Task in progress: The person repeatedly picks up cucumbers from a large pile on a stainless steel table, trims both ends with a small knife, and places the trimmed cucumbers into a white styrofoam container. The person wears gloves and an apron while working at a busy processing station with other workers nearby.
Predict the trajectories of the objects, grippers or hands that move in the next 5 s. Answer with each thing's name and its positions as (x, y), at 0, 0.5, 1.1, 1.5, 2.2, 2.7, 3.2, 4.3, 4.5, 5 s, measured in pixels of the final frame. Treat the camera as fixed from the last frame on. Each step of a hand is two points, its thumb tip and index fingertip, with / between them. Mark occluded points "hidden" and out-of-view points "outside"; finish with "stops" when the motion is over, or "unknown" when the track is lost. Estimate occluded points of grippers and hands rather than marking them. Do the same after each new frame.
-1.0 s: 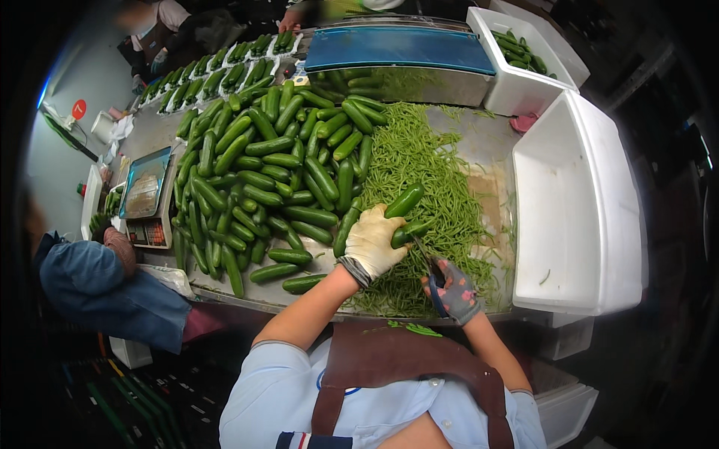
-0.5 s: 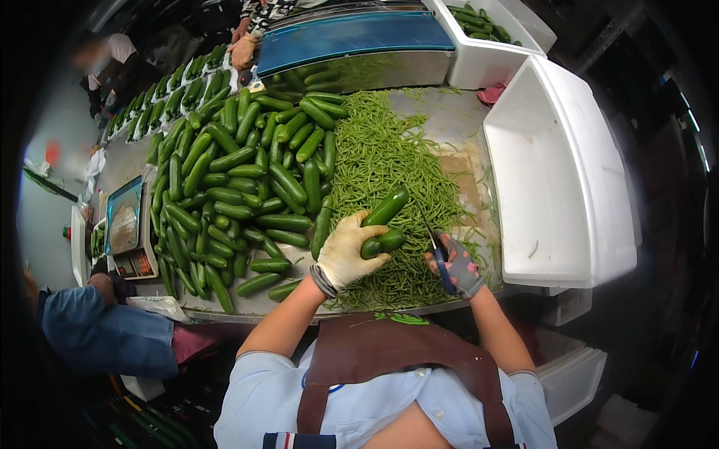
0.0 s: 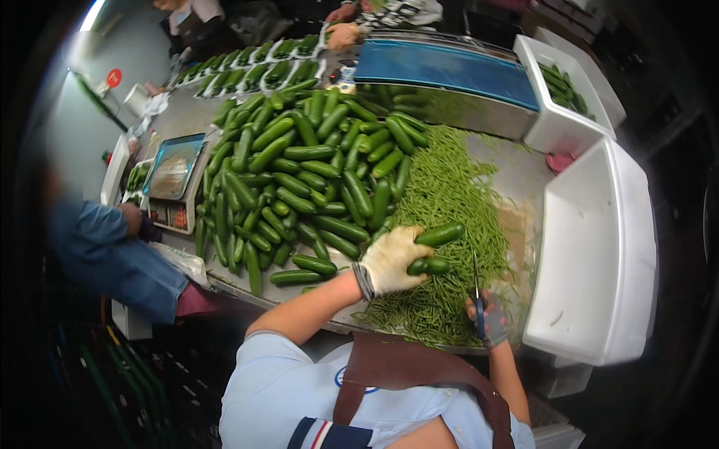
blue-handled scissors: (477, 294) (463, 297) (456, 272) (420, 279) (425, 305) (444, 312) (428, 295) (365, 286) (372, 287) (444, 287)
pair of green cucumbers: (431, 249) (347, 119) hidden hidden hidden hidden hidden hidden hidden hidden
short green cucumber: (315, 265) (315, 265) (315, 265) (315, 265) (315, 265) (315, 265) (315, 265) (324, 255) (334, 257) (323, 268)
left hand: (424, 273)/(431, 251) (370, 153)/(361, 120) (144, 70)/(89, 79) (224, 202)/(213, 183) (257, 218)/(255, 204) (272, 202)/(275, 185) (267, 185)/(259, 172) (326, 260)/(332, 242) (337, 264)/(344, 247) (365, 288)/(371, 272)
right hand: (489, 293)/(476, 295) (477, 292)/(467, 295) (462, 270)/(448, 270) (415, 295)/(415, 277) (421, 318)/(421, 305) (457, 308)/(444, 313) (437, 299)/(430, 303) (356, 295)/(364, 270) (365, 293)/(369, 273) (452, 285)/(439, 291)

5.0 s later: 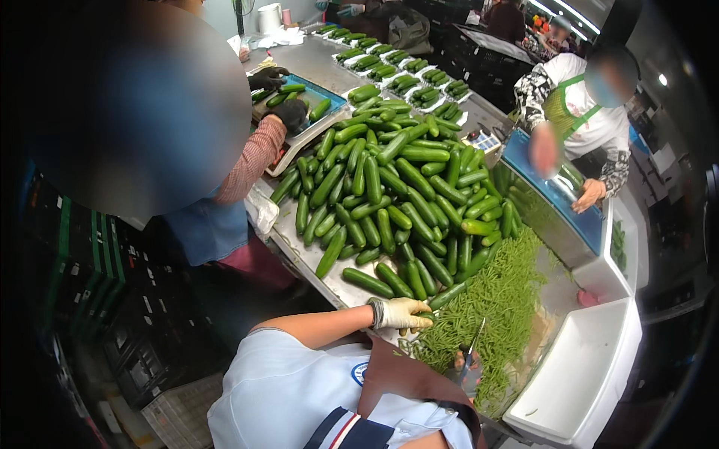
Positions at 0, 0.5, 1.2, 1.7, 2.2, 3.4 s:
blue-handled scissors: (471, 350) (454, 352) (453, 353) (462, 346) (466, 350) (437, 346)
left hand: (433, 324)/(435, 312) (384, 286)/(389, 254) (408, 290)/(415, 280) (374, 245)/(378, 233) (421, 297)/(433, 286) (453, 346)/(456, 358)
right hand: (478, 351)/(466, 352) (461, 352)/(450, 350) (461, 352)/(453, 348) (472, 342)/(464, 348) (468, 351)/(462, 350) (429, 365)/(443, 345)

